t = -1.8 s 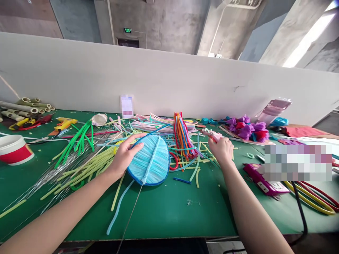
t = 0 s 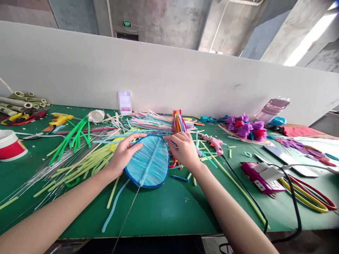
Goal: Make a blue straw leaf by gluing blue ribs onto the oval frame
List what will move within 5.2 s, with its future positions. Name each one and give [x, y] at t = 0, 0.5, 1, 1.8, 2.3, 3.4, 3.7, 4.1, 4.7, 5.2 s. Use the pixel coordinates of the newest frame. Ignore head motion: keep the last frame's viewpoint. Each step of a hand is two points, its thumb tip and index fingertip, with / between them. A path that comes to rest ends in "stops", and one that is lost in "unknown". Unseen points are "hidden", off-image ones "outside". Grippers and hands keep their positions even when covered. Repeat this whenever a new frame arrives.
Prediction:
left hand: [146, 143]/[146, 135] [146, 144]/[146, 135] [146, 143]/[146, 134] [145, 143]/[146, 135] [146, 143]/[146, 135] [144, 140]/[146, 133] [148, 134]/[145, 139] [152, 135]/[148, 136] stops
right hand: [168, 140]/[164, 139] [167, 141]/[163, 139] [167, 141]/[162, 139] [167, 142]/[162, 139] [167, 142]/[162, 139] [163, 141]/[163, 137] [161, 143]/[161, 139] [162, 142]/[163, 137] [161, 143]/[161, 138] [159, 144]/[160, 139]

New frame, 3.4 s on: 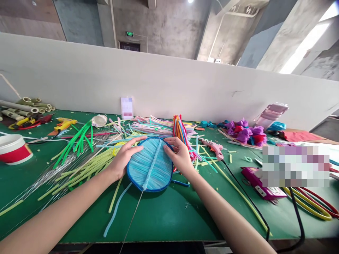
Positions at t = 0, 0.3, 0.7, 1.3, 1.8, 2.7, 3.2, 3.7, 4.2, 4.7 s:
blue oval leaf with wire stem: [150, 164] [149, 168] [150, 167] [149, 169] [148, 170] [147, 172] stops
left hand: [146, 145]/[147, 138] [149, 139]/[147, 144] [153, 140]/[149, 141] [152, 141]/[148, 143] [154, 140]/[151, 143] [153, 143]/[149, 145] stops
right hand: [164, 146]/[164, 142] [162, 148]/[162, 144] [163, 147]/[164, 142] [162, 148]/[162, 143] [160, 149]/[161, 144] [159, 150]/[160, 145] [159, 150]/[160, 145] stops

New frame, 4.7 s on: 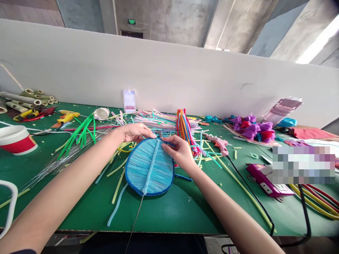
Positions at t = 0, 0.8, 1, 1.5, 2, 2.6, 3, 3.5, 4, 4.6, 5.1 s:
blue oval leaf with wire stem: [150, 167] [180, 128] [181, 118] [161, 112] [148, 112] [148, 115] [146, 116] [157, 120] [156, 121] [154, 121] [143, 113]
left hand: [158, 137]/[155, 138] [180, 160]/[189, 132] [181, 138]/[186, 122] [156, 117]/[159, 117] [150, 116]/[147, 113] [151, 121]/[150, 118] [148, 118]/[147, 117] [156, 122]/[156, 120] [157, 124]/[157, 124] [164, 141]/[163, 136] [155, 133]/[153, 129]
right hand: [161, 145]/[162, 142] [185, 130]/[188, 127] [182, 131]/[185, 130] [175, 136]/[175, 129] [162, 145]/[160, 133] [161, 147]/[159, 133] [162, 143]/[159, 135] [166, 137]/[164, 142] [165, 138]/[165, 143] [164, 139]/[164, 146] [171, 132]/[168, 136]

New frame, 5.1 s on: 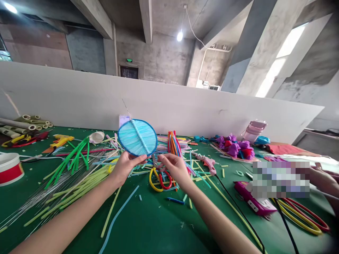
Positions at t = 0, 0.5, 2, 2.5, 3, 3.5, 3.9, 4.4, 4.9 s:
blue oval leaf with wire stem: [137, 138] [137, 145] [152, 176] [153, 175] [152, 175] [152, 174] [152, 174] [151, 172] [150, 171]
pink hot glue gun: [208, 163] [206, 160] [172, 151] [174, 151] [173, 151] [174, 151] stops
left hand: [148, 155]/[146, 151] [143, 160]/[140, 155] [146, 162]/[147, 157] [148, 162]/[147, 158] [147, 162]/[147, 158] [146, 162]/[147, 158] [146, 161]/[146, 158] stops
right hand: [161, 154]/[159, 157] [201, 161]/[209, 161] [167, 156]/[172, 158] [171, 157]/[174, 155] [171, 157]/[174, 155] [172, 156]/[174, 155] [172, 156]/[174, 155] [173, 155]/[175, 151] [175, 155]/[176, 149]

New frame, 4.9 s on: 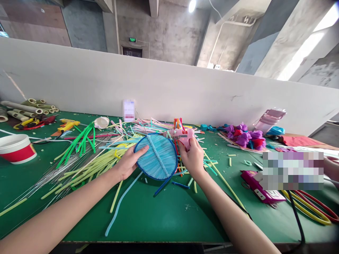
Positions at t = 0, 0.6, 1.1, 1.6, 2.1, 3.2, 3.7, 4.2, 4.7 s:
blue oval leaf with wire stem: [156, 157] [155, 155] [154, 154] [153, 152] [151, 150] [153, 155] [152, 153] [150, 151] [148, 149]
left hand: [150, 146]/[150, 143] [150, 144]/[149, 141] [149, 144]/[148, 141] [147, 142]/[146, 139] [144, 141]/[144, 138] [148, 144]/[147, 141] [147, 143]/[146, 140] [145, 141]/[144, 138] [143, 139]/[142, 136]

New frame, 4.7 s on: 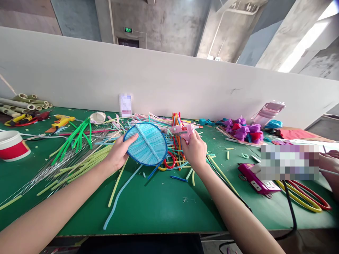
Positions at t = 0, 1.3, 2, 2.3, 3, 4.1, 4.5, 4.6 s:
blue oval leaf with wire stem: [145, 144] [142, 141] [140, 140] [143, 142] [142, 142] [139, 139] stops
left hand: [140, 134]/[140, 130] [136, 132]/[136, 129] [134, 131]/[134, 129] [137, 132]/[136, 130] [137, 132]/[135, 130] [134, 131]/[133, 129] stops

